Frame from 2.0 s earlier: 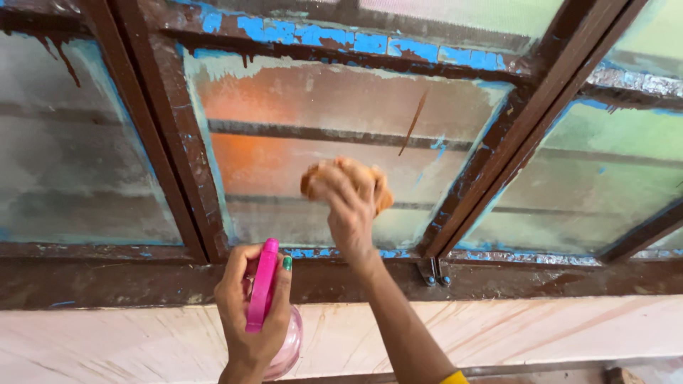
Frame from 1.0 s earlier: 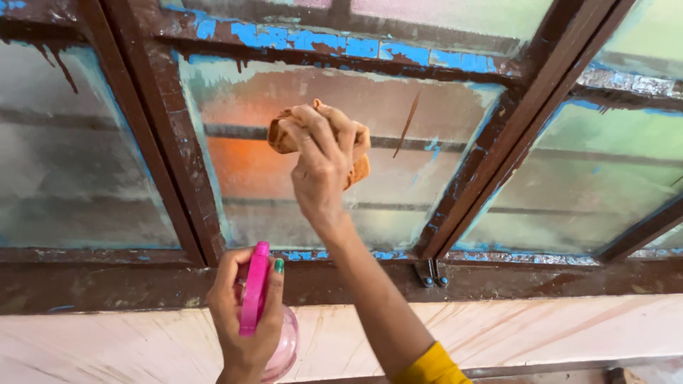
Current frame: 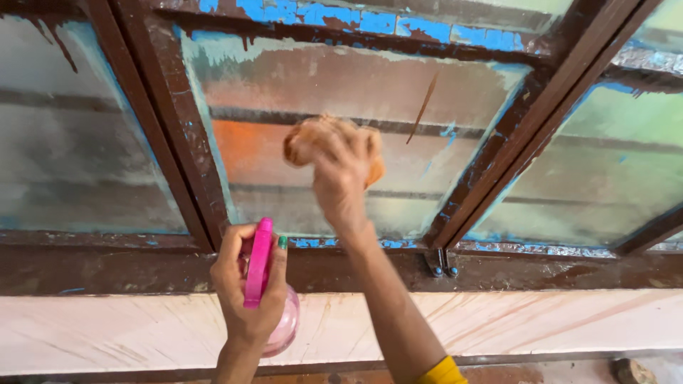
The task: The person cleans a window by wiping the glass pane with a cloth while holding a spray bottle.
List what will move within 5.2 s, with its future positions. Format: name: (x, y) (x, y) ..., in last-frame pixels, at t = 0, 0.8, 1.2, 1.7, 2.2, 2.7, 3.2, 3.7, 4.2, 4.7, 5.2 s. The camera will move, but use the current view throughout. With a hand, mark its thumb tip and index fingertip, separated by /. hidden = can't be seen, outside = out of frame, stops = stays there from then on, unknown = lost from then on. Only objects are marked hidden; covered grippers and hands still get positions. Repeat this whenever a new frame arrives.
pink spray bottle: (264, 290) (303, 293) (310, 292) (316, 290) (292, 282) (276, 273) (268, 277) (258, 276) (233, 282) (214, 255) (198, 253)
orange cloth: (334, 149) (371, 145) (398, 140) (375, 184) (343, 188) (323, 179) (308, 147) (294, 117) (272, 117) (269, 125) (257, 144)
left hand: (283, 243)/(270, 232) (324, 252)/(315, 239) (332, 251)/(323, 240) (336, 249)/(326, 238) (312, 239)/(300, 226) (295, 229)/(284, 219) (288, 231)/(276, 219) (277, 230)/(266, 221) (252, 233)/(239, 222) (238, 193)/(222, 195) (233, 188)/(209, 189)
right hand: (314, 159)/(296, 150) (352, 154)/(341, 142) (380, 142)/(365, 140) (360, 181)/(348, 169) (327, 186)/(314, 172) (306, 181)/(290, 165) (291, 154)/(272, 137) (279, 134)/(254, 114) (255, 130)/(230, 114) (250, 143)/(228, 125) (235, 157)/(223, 139)

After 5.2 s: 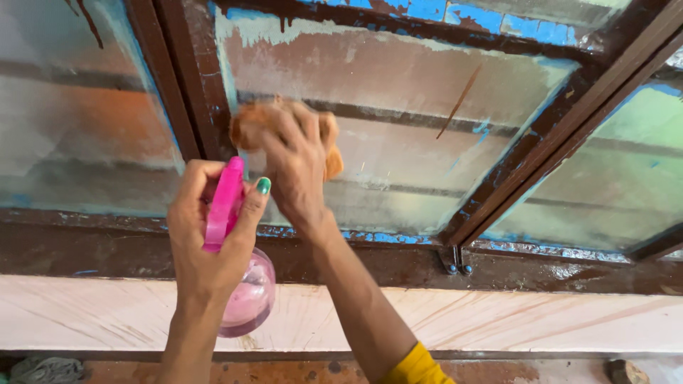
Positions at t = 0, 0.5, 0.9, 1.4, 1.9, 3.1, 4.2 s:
pink spray bottle: (229, 247) (201, 233) (195, 234) (199, 237) (242, 250) (325, 267) (373, 261)
orange cloth: (286, 135) (277, 143) (272, 152) (278, 149) (322, 125) (383, 165) (416, 158)
left hand: (267, 182)/(241, 182) (227, 157)/(209, 160) (222, 165)/(203, 164) (227, 182)/(212, 172) (269, 201)/(257, 189) (355, 219)/(345, 206) (403, 216)/(394, 207)
right hand: (262, 148)/(253, 129) (246, 147)/(229, 126) (245, 148)/(223, 126) (255, 148)/(230, 125) (301, 125)/(285, 113) (359, 155)/(349, 150) (393, 146)/(386, 142)

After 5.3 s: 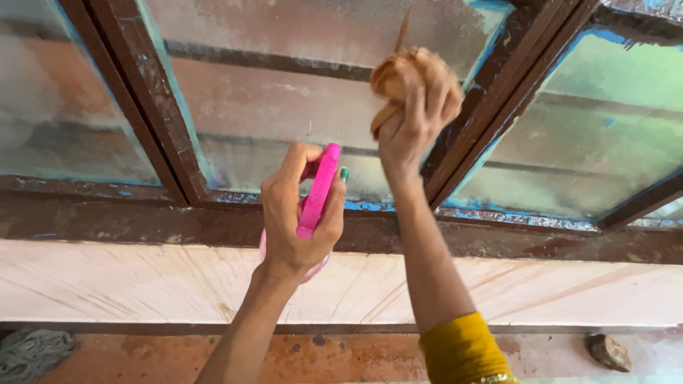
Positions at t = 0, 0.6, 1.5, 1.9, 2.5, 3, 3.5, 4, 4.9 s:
pink spray bottle: (308, 217) (317, 240) (283, 255) (225, 253) (177, 234) (173, 224) (157, 219) (152, 214) (163, 246)
orange cloth: (413, 91) (408, 130) (366, 96) (361, 122) (275, 88) (237, 103) (214, 110) (204, 117) (226, 143)
left hand: (339, 175)/(330, 163) (346, 197)/(337, 188) (302, 212)/(290, 206) (245, 204)/(232, 198) (195, 190)/(181, 187) (197, 189)/(184, 177) (179, 183)/(165, 175) (173, 179)/(157, 169) (183, 205)/(170, 198)
right hand: (407, 84)/(399, 60) (407, 128)/(412, 101) (366, 106)/(357, 78) (356, 121)/(347, 102) (265, 95)/(250, 81) (230, 117)/(207, 101) (204, 120)/(178, 109) (184, 132)/(162, 114) (211, 144)/(186, 136)

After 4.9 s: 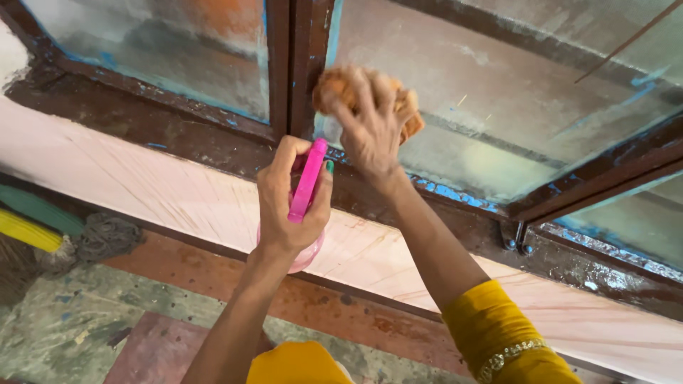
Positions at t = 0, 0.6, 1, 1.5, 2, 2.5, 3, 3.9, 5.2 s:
pink spray bottle: (299, 206) (300, 210) (297, 228) (314, 254) (327, 257) (328, 246) (335, 246) (353, 252) (383, 265)
orange cloth: (366, 105) (375, 87) (382, 50) (384, 82) (368, 121) (359, 136) (372, 141) (403, 153) (478, 159)
left hand: (325, 167)/(316, 157) (333, 171)/(317, 158) (326, 190)/(311, 177) (343, 216)/(332, 203) (352, 226)/(346, 213) (349, 216)/(342, 201) (355, 216)/(347, 201) (379, 226)/(373, 213) (406, 239)/(402, 225)
right hand: (349, 101)/(329, 87) (357, 87)/(337, 68) (362, 57)/(346, 43) (361, 106)/(342, 88) (351, 140)/(326, 120) (341, 149)/(317, 131) (354, 155)/(330, 138) (397, 163)/(376, 151) (449, 172)/(435, 161)

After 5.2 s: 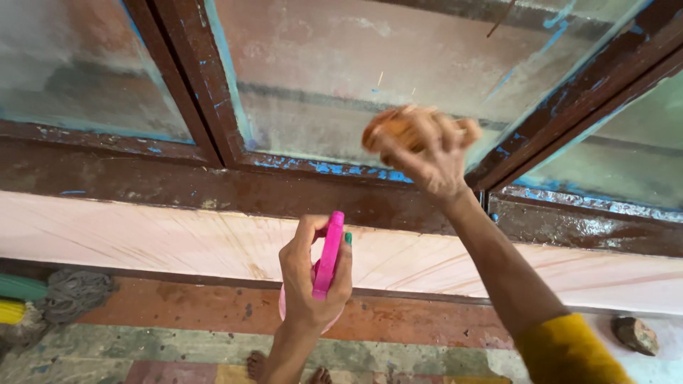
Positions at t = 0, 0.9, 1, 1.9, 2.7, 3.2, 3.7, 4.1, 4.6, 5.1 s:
pink spray bottle: (323, 274) (328, 280) (329, 284) (345, 276) (363, 281) (365, 270) (367, 266) (381, 248) (373, 232) (374, 231)
orange cloth: (416, 133) (398, 144) (397, 153) (477, 99) (446, 168) (450, 150) (469, 105) (483, 63) (433, 87) (432, 77)
left hand: (344, 239)/(336, 226) (353, 247)/(348, 234) (357, 249)/(351, 236) (376, 240)/(371, 230) (397, 250)/(391, 236) (396, 243)/(394, 230) (398, 228)/(391, 216) (412, 212)/(404, 200) (404, 194)/(397, 183) (404, 192)/(396, 175)
right hand: (393, 153)/(371, 146) (401, 153)/(405, 123) (393, 160)/(395, 127) (472, 107)/(504, 77) (453, 163)/(499, 144) (446, 157)/(491, 132) (457, 118)/(503, 77) (461, 91)/(493, 38) (408, 97)/(413, 67) (407, 84)/(405, 50)

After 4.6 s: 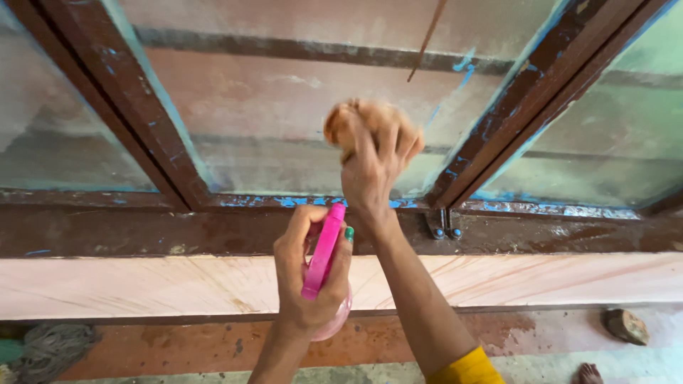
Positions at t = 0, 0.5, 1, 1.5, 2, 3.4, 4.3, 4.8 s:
pink spray bottle: (320, 273) (318, 274) (347, 267) (366, 256) (382, 253) (317, 238) (252, 226) (212, 229)
orange cloth: (371, 129) (366, 123) (374, 141) (392, 154) (421, 143) (373, 99) (286, 64) (258, 56)
left hand: (347, 234)/(339, 224) (343, 234)/(334, 219) (375, 227)/(367, 212) (395, 214)/(388, 198) (411, 212)/(403, 199) (339, 192)/(326, 178) (269, 178)/(253, 164) (229, 179)/(210, 166)
right hand: (351, 138)/(349, 114) (346, 129)/(337, 102) (357, 141)/(342, 117) (368, 166)/(367, 139) (415, 142)/(416, 108) (361, 96)/(356, 60) (264, 86)/(238, 49) (234, 69)/(211, 47)

